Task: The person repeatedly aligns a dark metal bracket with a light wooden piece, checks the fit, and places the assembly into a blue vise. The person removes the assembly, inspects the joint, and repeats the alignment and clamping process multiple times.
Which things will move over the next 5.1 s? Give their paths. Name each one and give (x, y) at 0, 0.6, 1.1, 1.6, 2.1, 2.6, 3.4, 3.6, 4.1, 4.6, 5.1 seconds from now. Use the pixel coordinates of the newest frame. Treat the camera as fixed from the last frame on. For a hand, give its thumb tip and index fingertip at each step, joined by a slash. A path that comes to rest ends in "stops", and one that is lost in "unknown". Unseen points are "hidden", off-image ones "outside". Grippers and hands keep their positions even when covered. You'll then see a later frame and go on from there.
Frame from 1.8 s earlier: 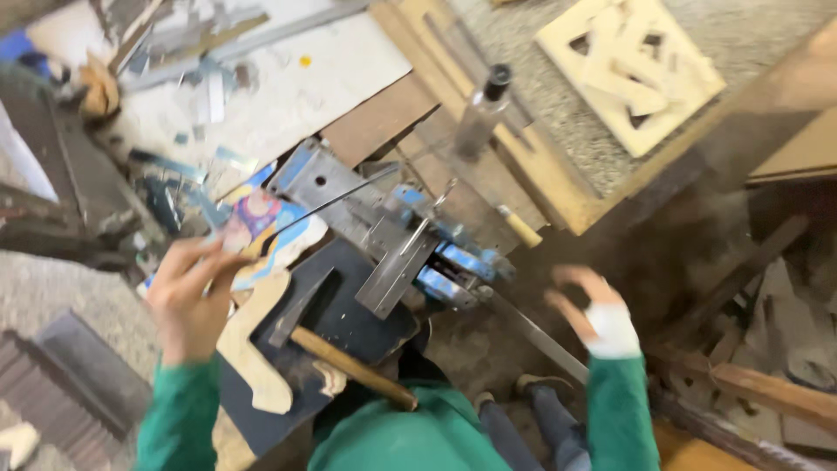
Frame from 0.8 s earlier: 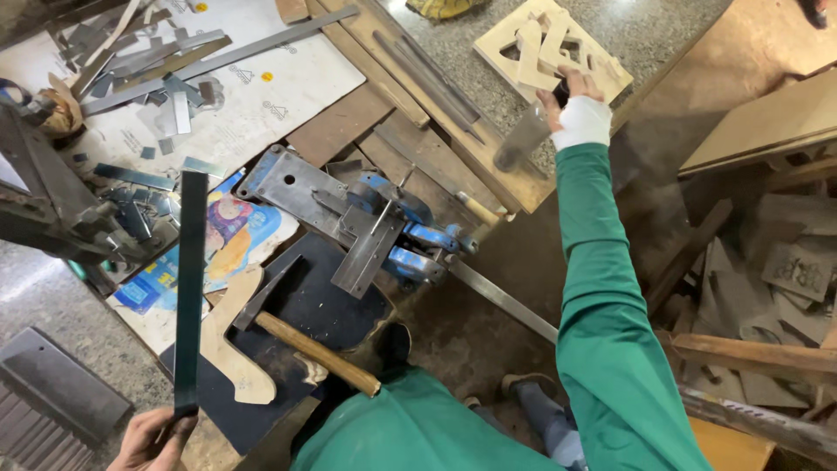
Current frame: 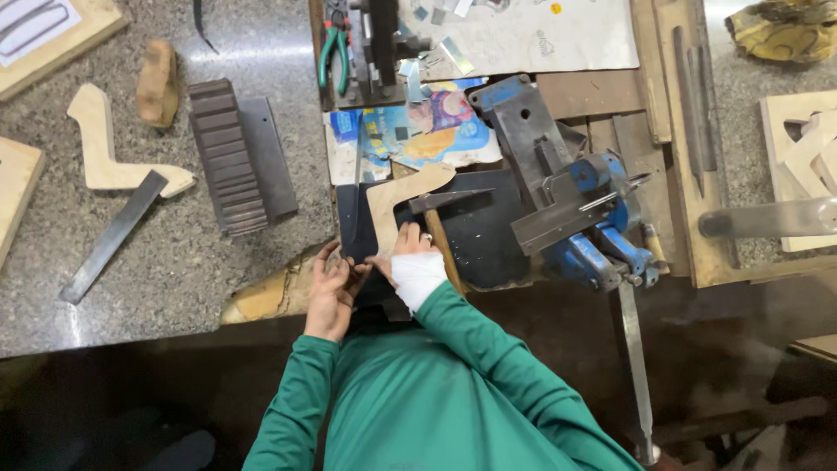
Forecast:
dark metal strip bracket: (393, 187) (377, 217) (392, 169) (386, 163) (363, 170) (338, 227) (378, 241) (387, 244) (411, 252) stops
light L-shaped wooden piece: (385, 203) (418, 198) (413, 183) (400, 189) (381, 184) (353, 217) (387, 242) (373, 238) (375, 228) stops
left hand: (343, 262)/(338, 244) (365, 267)/(366, 244) (379, 274)/(376, 242) (383, 282)/(377, 251) (384, 286)/(375, 253) (399, 304)/(386, 264) (392, 280)/(392, 251) (394, 261)/(403, 234) (400, 254)/(407, 225) (407, 252)/(407, 223) (417, 256)/(413, 225)
right hand: (370, 261)/(407, 229) (422, 238)/(424, 216) (408, 249)/(427, 213) (401, 259)/(413, 221) (370, 280)/(403, 203) (387, 281)/(386, 224) (447, 277)/(422, 235) (439, 269)/(418, 226) (435, 264)/(435, 227) (442, 253)/(429, 216) (445, 255)/(437, 219)

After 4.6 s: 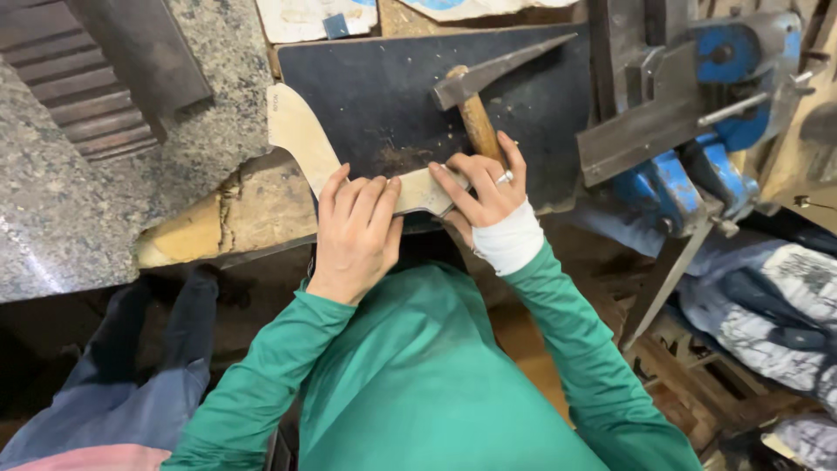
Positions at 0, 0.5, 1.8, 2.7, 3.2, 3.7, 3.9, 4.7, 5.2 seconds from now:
dark metal strip bracket: (399, 213) (407, 214) (365, 228) (380, 223) (381, 223) (437, 234) (485, 243) outside outside
light L-shaped wooden piece: (343, 190) (349, 192) (359, 205) (363, 200) (359, 198) (354, 186) stops
long steel lever of blue vise: (664, 285) (664, 285) (664, 285) (664, 285) (664, 285) (664, 285) (664, 285) (594, 293) (592, 296)
left hand: (397, 217)/(397, 179) (412, 218)/(405, 177) (345, 249)/(338, 201) (368, 239)/(371, 206) (406, 230)/(413, 204) (440, 250)/(443, 222) (481, 260)/(492, 230) outside outside
right hand: (447, 210)/(431, 164) (449, 209)/(441, 163) (457, 209)/(444, 162) (448, 211)/(446, 163) (449, 212)/(445, 163) (492, 231)/(489, 237) (539, 235)/(534, 240) (595, 351)/(607, 353) (609, 355)/(628, 352)

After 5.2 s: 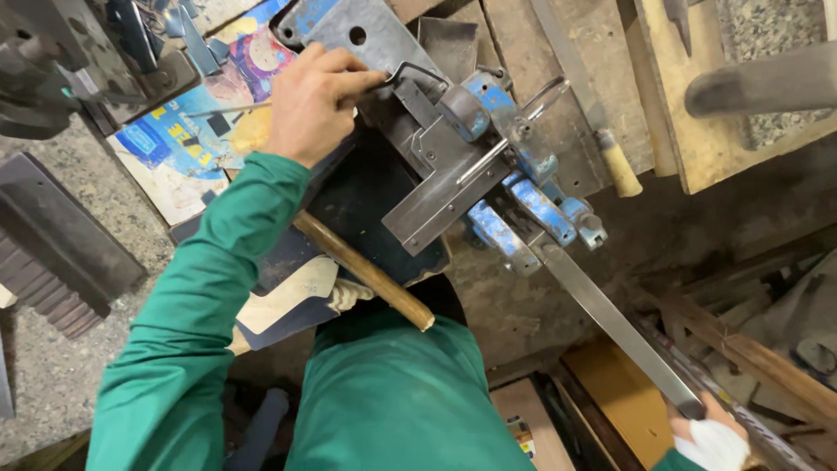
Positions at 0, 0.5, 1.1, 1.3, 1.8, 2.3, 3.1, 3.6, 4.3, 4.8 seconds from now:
dark metal strip bracket: (379, 82) (374, 89) (388, 81) (386, 75) (286, 325) (268, 387) (288, 331) (266, 330) (265, 338) (271, 330)
light L-shaped wooden piece: (262, 307) (262, 307) (262, 307) (262, 307) (262, 307) (262, 307) (250, 331) (232, 315) (253, 321) (245, 316)
long steel lever of blue vise: (617, 327) (611, 321) (607, 310) (608, 313) (613, 321) stops
left hand: (352, 99)/(381, 79) (349, 101)/(374, 85) (373, 94)/(385, 82) (377, 95)/(389, 77) (292, 321)/(295, 265) (280, 391)/(273, 373) (273, 352)/(270, 332) (285, 325)/(268, 306) (250, 354)/(238, 333) (262, 349)/(261, 323)
right hand: (652, 396)/(682, 388) (640, 374)/(667, 370) (634, 371)/(656, 374) (634, 374)/(654, 372) (480, 335)/(493, 318) (305, 358)/(292, 363) (338, 317)/(304, 294) (328, 311)/(297, 291) (340, 302)/(308, 286) (339, 300)/(307, 283)

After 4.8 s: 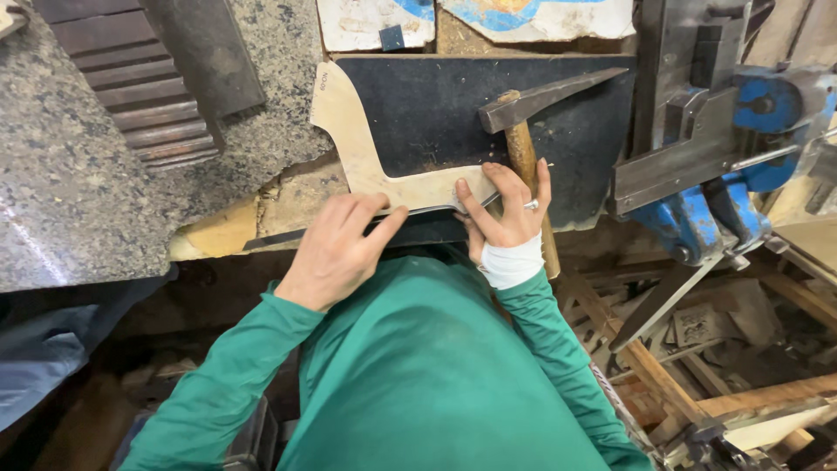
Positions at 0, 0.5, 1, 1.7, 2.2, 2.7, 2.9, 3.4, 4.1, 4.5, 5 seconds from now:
dark metal strip bracket: (386, 217) (394, 215) (399, 215) (456, 220) (718, 89) (723, 43) (725, 49) (716, 48) (431, 257) (397, 233) (365, 208)
light L-shaped wooden piece: (375, 190) (376, 184) (380, 183) (379, 178) (379, 178) (379, 178) (379, 178) (379, 178) (379, 178) (379, 178) (352, 174)
long steel lever of blue vise: (660, 301) (660, 301) (660, 301) (660, 301) (606, 313) (603, 303) (596, 303) (592, 294) (648, 306) stops
left hand: (376, 238)/(401, 209) (394, 227)/(425, 202) (394, 226)/(437, 202) (432, 232)/(476, 217) (702, 102)/(763, 67) (685, 68)/(742, 37) (687, 67)/(746, 38) (696, 67)/(755, 40) (447, 258)/(461, 244) (382, 240)/(403, 229) (407, 209)/(412, 183)
right hand: (464, 213)/(456, 181) (465, 213)/(457, 180) (465, 212)/(460, 177) (599, 307)/(637, 291) (598, 368)/(605, 376) (608, 358)/(618, 359) (597, 355)/(606, 357) (598, 354)/(604, 361) (646, 310)/(687, 299) (442, 248)/(453, 204) (447, 206)/(440, 174)

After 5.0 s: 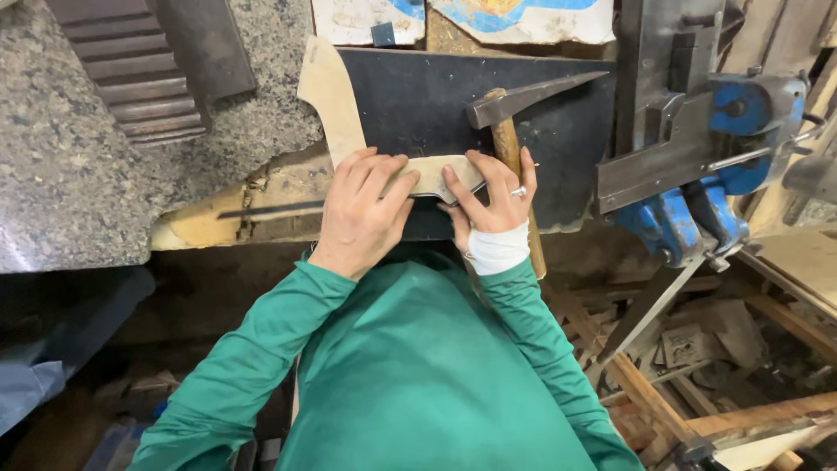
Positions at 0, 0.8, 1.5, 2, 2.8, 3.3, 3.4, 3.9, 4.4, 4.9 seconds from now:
dark metal strip bracket: (366, 200) (372, 200) (345, 203) (346, 203) (351, 202) (391, 207) (440, 190) (716, 51) (736, 39) (702, 43)
light L-shaped wooden piece: (356, 160) (359, 157) (348, 176) (347, 178) (349, 176) (402, 146) stops
long steel lever of blue vise: (647, 311) (647, 311) (647, 311) (647, 311) (647, 311) (647, 311) (647, 311) (594, 328) (587, 324) (572, 316)
left hand: (409, 201)/(415, 173) (414, 198)/(414, 170) (314, 213)/(319, 183) (296, 223)/(324, 199) (298, 220)/(334, 200) (348, 226)/(378, 204) (406, 204)/(434, 186) (683, 59)/(721, 41) (687, 54)/(725, 38) (670, 42)/(707, 23)
right hand: (447, 202)/(442, 168) (449, 201)/(445, 166) (440, 204)/(439, 171) (443, 204)/(441, 171) (445, 204)/(444, 171) (562, 282)/(615, 262) (619, 315)/(676, 313) (590, 367)/(594, 360) stops

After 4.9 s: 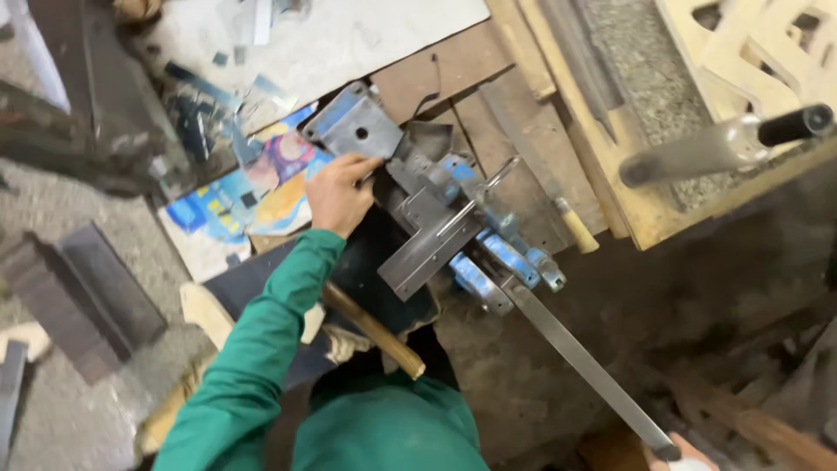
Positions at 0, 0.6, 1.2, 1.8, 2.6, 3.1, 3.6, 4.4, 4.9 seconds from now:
dark metal strip bracket: (390, 157) (404, 135) (389, 140) (421, 121) (322, 219) (207, 333) (163, 327) (194, 345) (203, 334)
light L-shaped wooden piece: (222, 327) (222, 327) (222, 327) (222, 327) (222, 327) (222, 327) (231, 345) (262, 274) (244, 313)
long steel lever of blue vise: (591, 369) (587, 352) (577, 342) (595, 348) (579, 335) (568, 352) stops
left hand: (370, 168)/(378, 150) (378, 162)/(387, 148) (371, 163)/(381, 148) (375, 146)/(396, 134) (351, 188)/(367, 189) (219, 372)/(227, 359) (156, 344)/(171, 332) (187, 355)/(190, 340) (201, 350)/(205, 331)
right hand: (630, 427)/(635, 410) (621, 426)/(619, 409) (609, 414)/(620, 401) (618, 417)/(630, 406) (599, 399)/(638, 384) (349, 325)/(321, 306) (272, 347)/(254, 318) (306, 326)/(301, 284) (285, 362)/(281, 315)

